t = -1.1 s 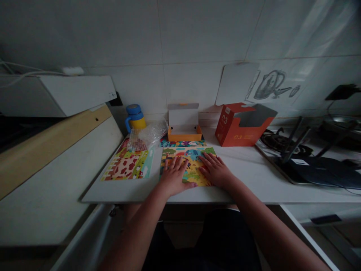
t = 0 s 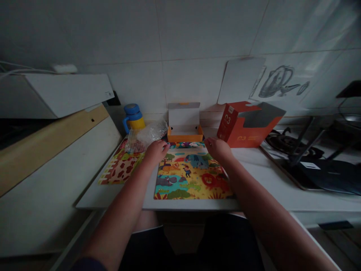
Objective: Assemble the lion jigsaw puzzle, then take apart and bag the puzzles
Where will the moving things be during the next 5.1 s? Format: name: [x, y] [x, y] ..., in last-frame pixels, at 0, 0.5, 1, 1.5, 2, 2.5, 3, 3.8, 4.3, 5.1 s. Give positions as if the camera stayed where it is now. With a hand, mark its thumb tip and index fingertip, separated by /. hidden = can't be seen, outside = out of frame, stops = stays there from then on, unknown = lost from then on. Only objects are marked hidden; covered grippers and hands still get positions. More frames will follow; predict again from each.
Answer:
stack of green-topped puzzle pieces: hidden [211, 155] [211, 155] [213, 153] [214, 149] [206, 152] [206, 152] [204, 155] [203, 154] [203, 151]
stack of cream and green puzzle pieces: hidden [167, 155] [167, 155] [167, 155] [168, 152] [175, 154] stops
left hand: [170, 148]/[168, 152] [170, 158]/[163, 153] [170, 161]/[163, 154] [169, 161]/[163, 152] [170, 157]/[165, 152] [176, 156]/[171, 153] [171, 155]/[167, 157] [178, 162]/[174, 154] [179, 162]/[172, 152] [177, 156]/[174, 153]
right hand: [205, 143]/[205, 147] [209, 159]/[213, 151] [209, 160]/[215, 152] [208, 158]/[215, 151] [211, 151]/[212, 150] [201, 156]/[204, 153] [202, 158]/[204, 153] [199, 160]/[203, 153] [197, 160]/[203, 150] [199, 154]/[201, 151]

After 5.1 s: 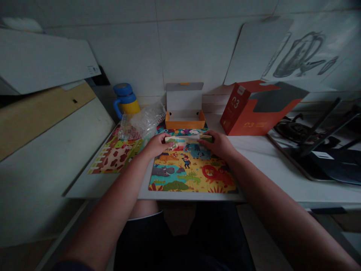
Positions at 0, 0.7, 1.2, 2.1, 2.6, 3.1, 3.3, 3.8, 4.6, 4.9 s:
stack of green-topped puzzle pieces: [204, 138] [196, 141] [197, 143] [196, 141] [197, 142] [198, 142] [198, 141] [200, 139] [198, 145] [194, 144]
stack of cream and green puzzle pieces: [171, 140] [172, 139] [179, 144] [180, 141] [178, 142] [184, 149] [184, 149] [184, 148] [178, 142] [180, 144]
left hand: [175, 144]/[172, 140] [176, 142]/[173, 139] [184, 149]/[180, 142] [184, 148]/[179, 140] [182, 146]/[178, 143] [188, 154]/[184, 152] [188, 154]/[184, 152] [188, 151]/[184, 151] [182, 144]/[179, 142] [182, 147]/[181, 143]
right hand: [199, 141]/[202, 139] [191, 145]/[193, 146] [192, 148]/[196, 141] [194, 145]/[196, 137] [195, 147]/[195, 140] [194, 146]/[197, 142] [195, 145]/[199, 144] [197, 141]/[201, 141] [194, 149]/[195, 144] [193, 149]/[194, 146]

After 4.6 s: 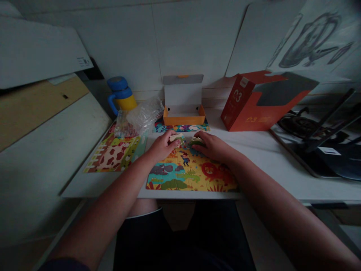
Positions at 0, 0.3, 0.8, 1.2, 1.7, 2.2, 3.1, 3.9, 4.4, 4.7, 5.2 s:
stack of green-topped puzzle pieces: [197, 142] [194, 141] [193, 142] [194, 142] [207, 134] [217, 148] [218, 149] [217, 148] [216, 141] stops
stack of cream and green puzzle pieces: [176, 139] [178, 141] [178, 141] [177, 140] [162, 131] [158, 145] [158, 147] [159, 148] [160, 141] stops
left hand: [180, 141]/[178, 138] [181, 144]/[180, 140] [181, 145]/[179, 139] [180, 144]/[179, 139] [167, 134]/[164, 130] [160, 149]/[159, 143] [161, 153]/[158, 145] [161, 155]/[159, 146] [164, 148]/[161, 139] stops
right hand: [193, 146]/[194, 141] [192, 146]/[193, 143] [193, 146]/[194, 144] [194, 146]/[195, 144] [204, 137]/[207, 137] [218, 151]/[217, 149] [220, 156]/[219, 148] [218, 155]/[217, 148] [217, 147]/[217, 140] [215, 146]/[213, 137] [212, 143]/[214, 138]

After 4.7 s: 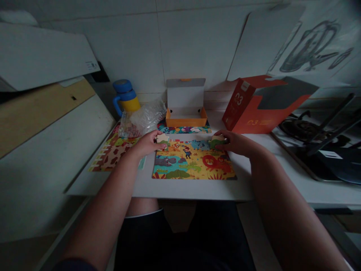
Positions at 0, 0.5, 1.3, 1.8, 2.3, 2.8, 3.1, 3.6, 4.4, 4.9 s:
stack of green-topped puzzle pieces: [216, 142] [216, 141] [216, 139] [177, 144] [178, 146] [172, 166] [173, 170] stops
stack of cream and green puzzle pieces: [162, 140] [162, 140] [162, 141] [162, 141] [161, 140] [162, 141] [161, 141] [161, 144] [161, 141] [172, 144]
left hand: [167, 148]/[164, 138] [168, 148]/[165, 139] [168, 148]/[166, 139] [167, 147]/[165, 138] [167, 144]/[164, 137] [168, 145]/[165, 137] [169, 144]/[164, 137] [168, 148]/[167, 141] [167, 148]/[163, 144] [176, 153]/[175, 141]
right hand: [216, 147]/[214, 139] [214, 145]/[215, 140] [213, 141]/[217, 141] [175, 146]/[176, 146] [175, 148]/[176, 147] [173, 172]/[166, 167] [175, 179]/[166, 170] [174, 181]/[169, 176] [174, 182]/[166, 173] [176, 179]/[166, 167]

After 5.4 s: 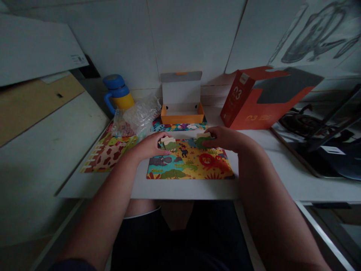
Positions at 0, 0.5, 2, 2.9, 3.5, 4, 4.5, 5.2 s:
lion jigsaw puzzle: [188, 160] [188, 160] [188, 160] [188, 160] [188, 160] [188, 160] [188, 160] [185, 166]
stack of green-topped puzzle pieces: [204, 140] [202, 142] [194, 143] [198, 138] [187, 133] [181, 138] [180, 139] [186, 162]
stack of cream and green puzzle pieces: [168, 143] [168, 143] [179, 144] [178, 141] [174, 136] [177, 138] [178, 139] [185, 164]
left hand: [171, 153]/[172, 139] [171, 152]/[171, 140] [181, 153]/[182, 142] [179, 149]/[178, 137] [175, 142]/[172, 131] [171, 142]/[176, 132] [176, 147]/[180, 133] [165, 136]/[168, 134]
right hand: [201, 145]/[202, 141] [202, 147]/[205, 140] [195, 150]/[195, 139] [197, 144]/[195, 135] [187, 138]/[191, 129] [181, 145]/[183, 134] [177, 149]/[178, 128] [188, 174]/[179, 161]

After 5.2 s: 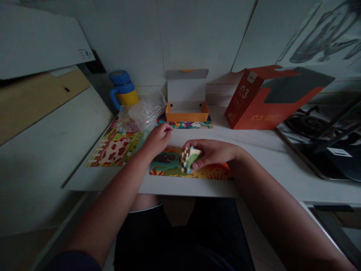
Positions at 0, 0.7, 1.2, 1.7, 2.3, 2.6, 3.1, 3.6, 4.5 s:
lion jigsaw puzzle: [191, 163] [189, 147] stops
stack of green-topped puzzle pieces: [191, 159] [194, 174] [190, 140] stops
stack of cream and green puzzle pieces: [190, 160] [193, 175] [188, 141] stops
yellow puzzle pieces: hidden hidden hidden hidden hidden [160, 136] [162, 134] [164, 133] [169, 132]
left hand: [169, 133]/[173, 131] [169, 135]/[171, 135] [160, 133]/[159, 136] [158, 131]/[152, 136] [160, 130]/[156, 139] [162, 133]/[157, 137] [167, 137]/[165, 132] [170, 138]/[167, 131] [173, 135]/[174, 128]
right hand: [194, 170]/[184, 158] [207, 191]/[188, 173] [185, 143]/[185, 139] [185, 144]/[185, 138] [185, 144]/[185, 139] [185, 144]/[185, 139] [184, 144]/[184, 139] [184, 144]/[184, 139] [185, 145]/[186, 137]

